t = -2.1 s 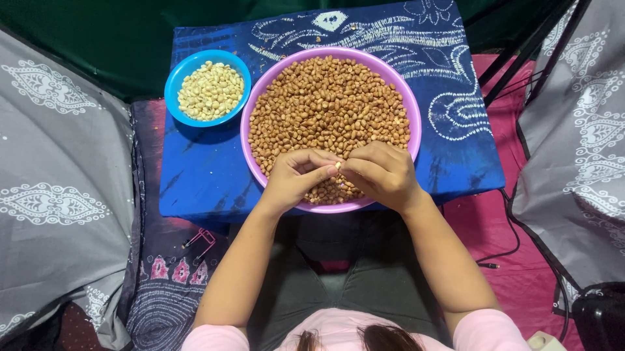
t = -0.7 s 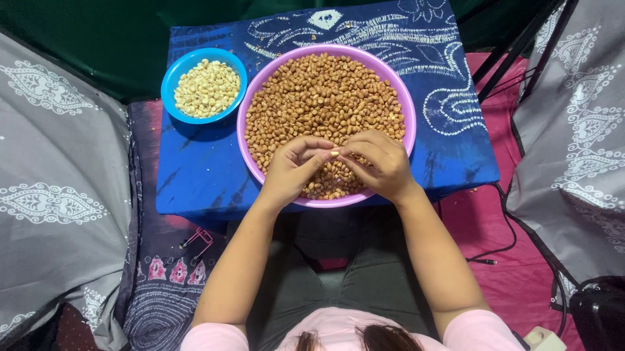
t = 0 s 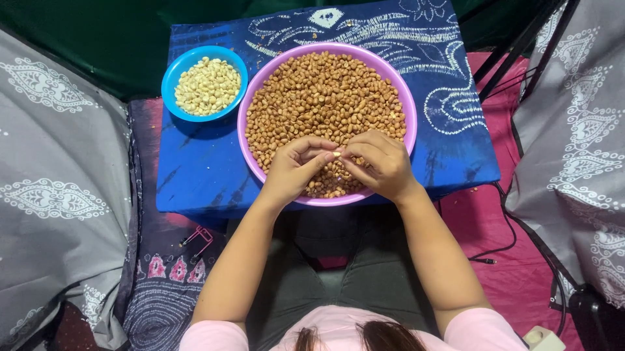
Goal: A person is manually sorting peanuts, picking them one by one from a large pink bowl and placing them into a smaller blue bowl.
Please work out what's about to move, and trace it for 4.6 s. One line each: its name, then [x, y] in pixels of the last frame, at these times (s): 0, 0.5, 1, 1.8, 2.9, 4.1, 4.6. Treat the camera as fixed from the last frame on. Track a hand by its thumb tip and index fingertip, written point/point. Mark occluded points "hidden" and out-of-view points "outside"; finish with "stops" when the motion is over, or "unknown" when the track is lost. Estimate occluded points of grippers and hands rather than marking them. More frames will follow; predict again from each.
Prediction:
left hand: [331, 156]/[333, 144] [334, 160]/[339, 150] [332, 161]/[336, 148] [331, 163]/[336, 155] stops

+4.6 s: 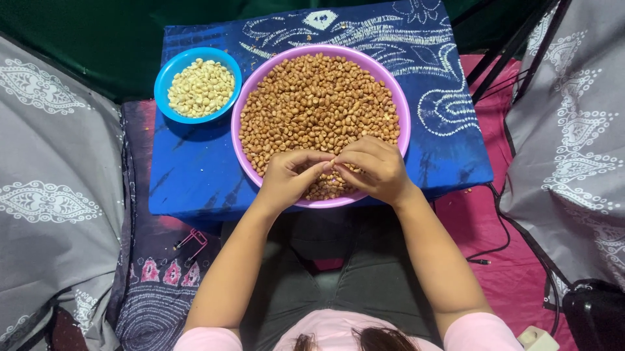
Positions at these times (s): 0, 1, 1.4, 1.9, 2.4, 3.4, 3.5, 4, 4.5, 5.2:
right hand: [338, 161]/[338, 161] [334, 159]/[338, 163] [336, 158]/[337, 160] [336, 159]/[339, 155] [337, 154]/[337, 155] [335, 156]/[337, 157] [333, 161]/[338, 158] [343, 146]/[340, 149] [336, 154]/[336, 153] [338, 152]/[334, 151]

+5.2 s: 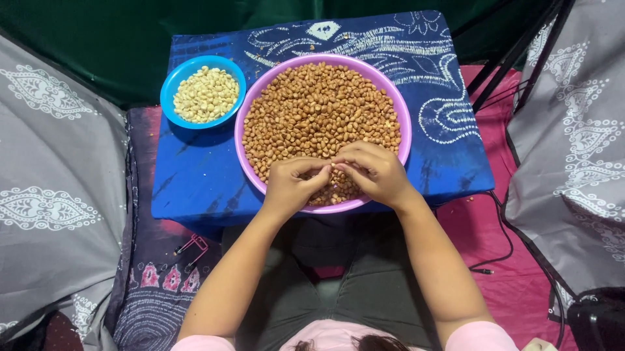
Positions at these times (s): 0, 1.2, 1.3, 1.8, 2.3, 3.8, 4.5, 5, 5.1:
right hand: [339, 163]/[336, 161] [331, 166]/[330, 163] [331, 166]/[330, 164] [333, 166]/[331, 165] [334, 167]/[333, 162] [338, 173]/[340, 179] [335, 176]/[335, 175] stops

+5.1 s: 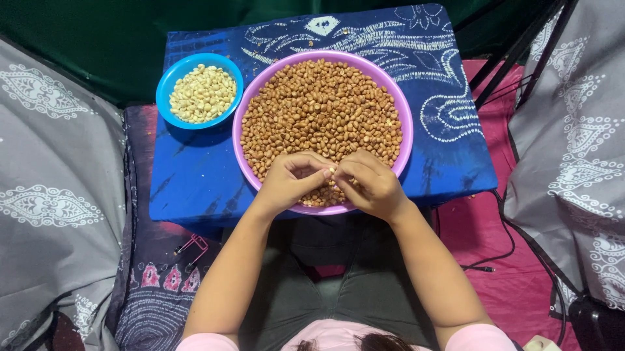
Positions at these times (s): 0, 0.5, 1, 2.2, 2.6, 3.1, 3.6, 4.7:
left hand: [329, 175]/[332, 172] [325, 166]/[330, 166] [328, 163]/[330, 154] [328, 169]/[328, 158] [329, 169]/[327, 152] [330, 169]/[330, 161] [330, 172]/[327, 166] [330, 174]/[330, 167]
right hand: [334, 172]/[337, 173] [332, 177]/[347, 173] [335, 166]/[338, 159] [334, 167]/[334, 160] [334, 166]/[332, 159] [334, 168]/[335, 168] [332, 169]/[332, 171] [333, 170]/[339, 173]

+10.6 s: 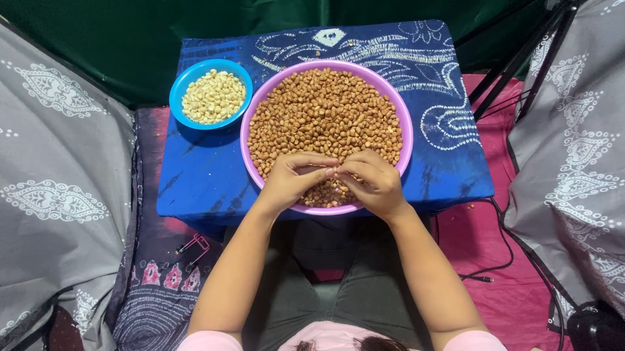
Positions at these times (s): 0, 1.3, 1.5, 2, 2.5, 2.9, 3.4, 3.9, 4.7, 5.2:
peanut: [336, 169] [325, 163] [325, 161] [329, 157] [328, 153] [331, 157] [333, 156] [334, 160] [335, 158] [338, 154]
left hand: [332, 176]/[333, 160] [320, 164]/[321, 147] [319, 159]/[323, 149] [332, 167]/[325, 161] [328, 158]/[324, 156] [329, 162]/[326, 158] [328, 160]/[330, 157] [326, 159]/[329, 160] [328, 157]/[330, 160] [331, 157]/[334, 157]
right hand: [338, 169]/[340, 171] [347, 161]/[343, 160] [340, 161]/[338, 160] [335, 158]/[332, 156] [331, 157]/[331, 151] [330, 160]/[331, 151] [338, 159]/[333, 154] [336, 165]/[332, 159] [339, 162]/[337, 157] [342, 160]/[340, 153]

